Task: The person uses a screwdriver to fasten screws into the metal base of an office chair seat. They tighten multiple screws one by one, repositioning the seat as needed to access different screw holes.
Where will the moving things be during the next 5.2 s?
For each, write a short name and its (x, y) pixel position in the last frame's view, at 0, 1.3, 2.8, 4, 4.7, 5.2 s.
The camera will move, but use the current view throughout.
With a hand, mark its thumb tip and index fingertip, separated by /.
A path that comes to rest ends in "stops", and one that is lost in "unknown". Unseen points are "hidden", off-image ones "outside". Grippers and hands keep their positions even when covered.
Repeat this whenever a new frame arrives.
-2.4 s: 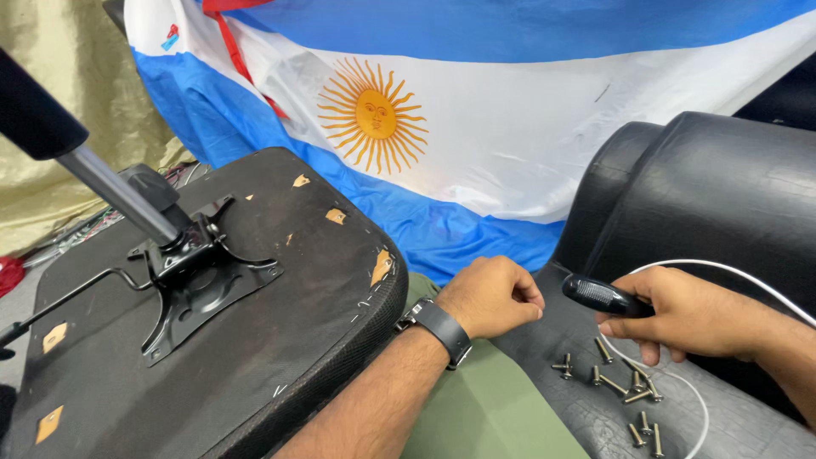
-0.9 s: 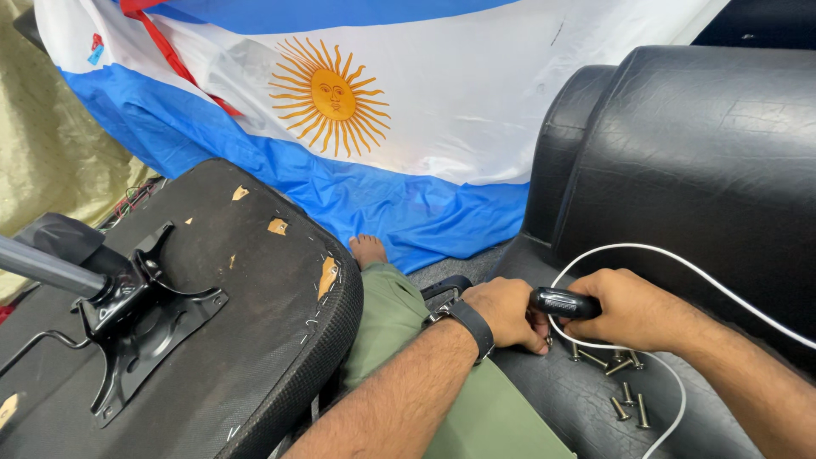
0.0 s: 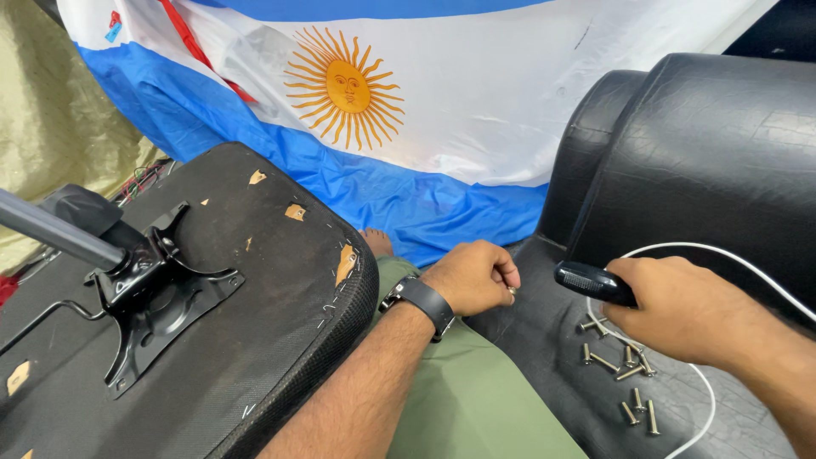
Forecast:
black-handled screwdriver: (597, 283) (184, 256) (253, 259) (252, 262) (248, 264) (225, 241)
silver screw: (513, 291) (138, 360) (162, 335) (163, 351) (172, 349) (177, 341)
black office chair seat with metal base: (185, 312) (185, 312) (207, 318) (216, 311) stops
left hand: (511, 299)/(510, 287) (158, 360)/(156, 350) (194, 333)/(190, 331) (183, 348)/(183, 345) (196, 344)/(195, 347) (204, 337)/(197, 319)
right hand: (606, 315)/(617, 300) (175, 265)/(182, 170) (242, 253)/(268, 187) (243, 256)/(267, 191) (239, 261)/(259, 196) (220, 235)/(249, 160)

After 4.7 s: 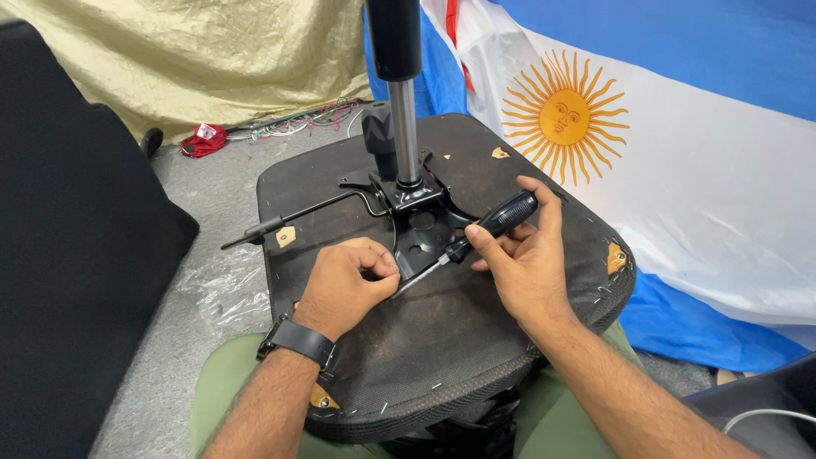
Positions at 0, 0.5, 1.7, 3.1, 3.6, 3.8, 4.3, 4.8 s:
black-handled screwdriver: (477, 236) (483, 209) (424, 180) (459, 173) (442, 182) (435, 185) (442, 183) (444, 189)
silver screw: (396, 275) (396, 269) (401, 270) (442, 268) (432, 273) (435, 271) (438, 274) (439, 277)
black office chair seat with metal base: (436, 261) (436, 261) (427, 264) (430, 254) (420, 256) stops
left hand: (393, 277)/(390, 278) (398, 274)/(395, 255) (401, 273)/(403, 248) (440, 268)/(441, 248) (427, 291)/(425, 264) (430, 281)/(427, 268) stops
right hand: (474, 230)/(519, 182) (485, 203)/(550, 151) (413, 189)/(446, 94) (442, 179)/(474, 82) (435, 177)/(450, 106) (422, 188)/(438, 112) (437, 175)/(459, 114) (438, 165)/(461, 121)

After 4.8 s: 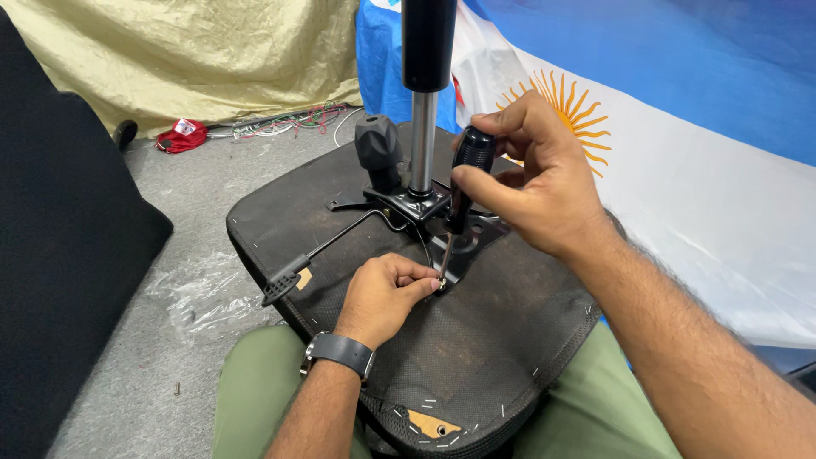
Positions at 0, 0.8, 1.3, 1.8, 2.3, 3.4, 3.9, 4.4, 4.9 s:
black-handled screwdriver: (463, 198) (467, 200) (461, 202) (463, 202) (459, 208) (458, 213) (456, 207) (456, 211) (454, 216)
left hand: (436, 285)/(431, 278) (432, 282)/(440, 270) (435, 298)/(431, 257) (436, 286)/(432, 278) (433, 291)/(439, 280) (431, 296)/(427, 268) (431, 295)/(424, 273) stops
right hand: (458, 174)/(484, 133) (452, 181)/(491, 135) (475, 181)/(492, 148) (472, 178)/(490, 149) (440, 178)/(475, 153) (444, 189)/(481, 163) (466, 180)/(491, 159) (446, 180)/(478, 156) (436, 188)/(477, 164)

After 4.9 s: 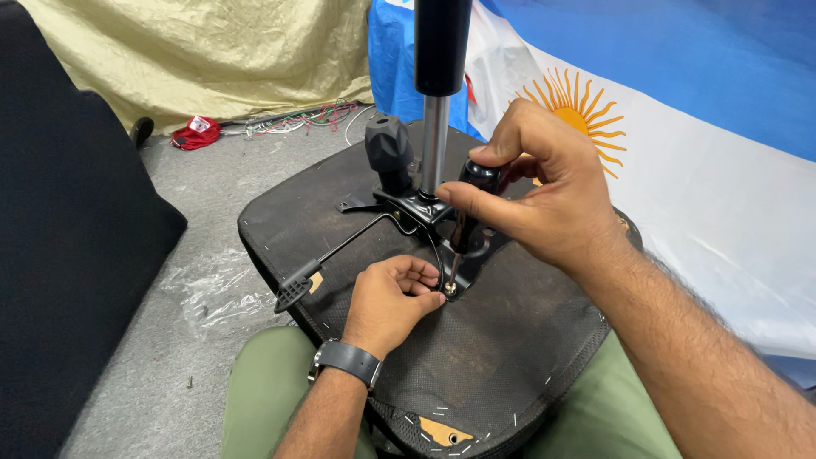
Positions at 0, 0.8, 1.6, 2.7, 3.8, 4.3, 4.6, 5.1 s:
black-handled screwdriver: (465, 221) (462, 216) (468, 209) (473, 213) (476, 203) stops
left hand: (442, 299)/(435, 278) (444, 300)/(438, 281) (445, 304)/(439, 278) (437, 282)/(427, 282) (434, 285)/(418, 289) (432, 282)/(416, 288) stops
right hand: (447, 192)/(490, 168) (449, 194)/(478, 161) (481, 182)/(501, 164) (468, 194)/(501, 159) (480, 177)/(502, 148) (473, 183)/(504, 151) (485, 183)/(501, 156) (482, 180)/(498, 151)

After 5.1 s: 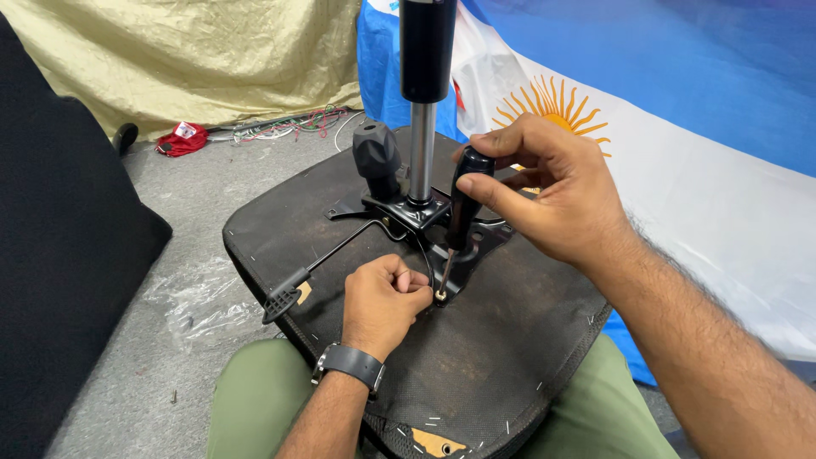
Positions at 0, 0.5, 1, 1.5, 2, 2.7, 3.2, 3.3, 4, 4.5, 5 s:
left hand: (422, 289)/(401, 297) (423, 288)/(404, 295) (427, 289)/(411, 295) (426, 289)/(414, 295) (432, 291)/(425, 284) (432, 305)/(440, 289) (444, 301)/(440, 290) stops
right hand: (471, 189)/(487, 161) (453, 190)/(488, 164) (454, 192)/(484, 163) (460, 190)/(490, 162) (451, 192)/(487, 164) (459, 186)/(492, 160) (467, 198)/(489, 170) (467, 197)/(492, 169) (478, 185)/(497, 167) (463, 185)/(492, 164) (457, 188)/(484, 160)

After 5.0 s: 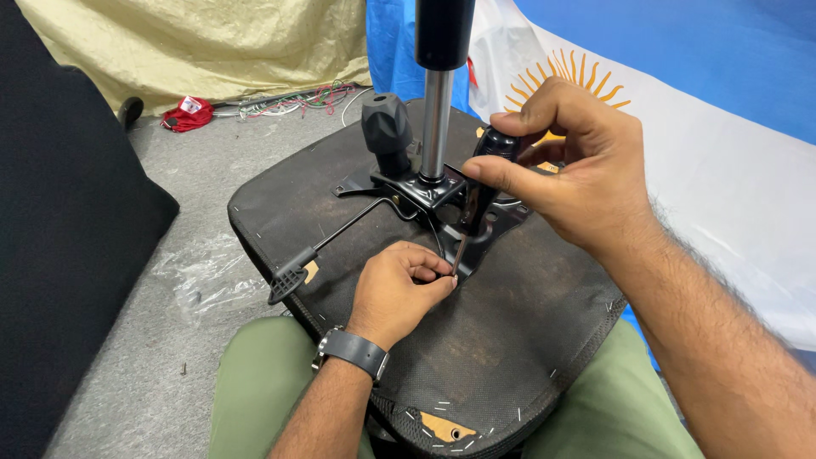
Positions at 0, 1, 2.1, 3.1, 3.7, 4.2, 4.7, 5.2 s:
right hand: (473, 164)/(503, 134) (478, 160)/(505, 133) (490, 161)/(507, 137) (478, 173)/(513, 131) (478, 174)/(497, 129) (461, 174)/(501, 135) (493, 178)/(511, 148) (469, 159)/(505, 136)

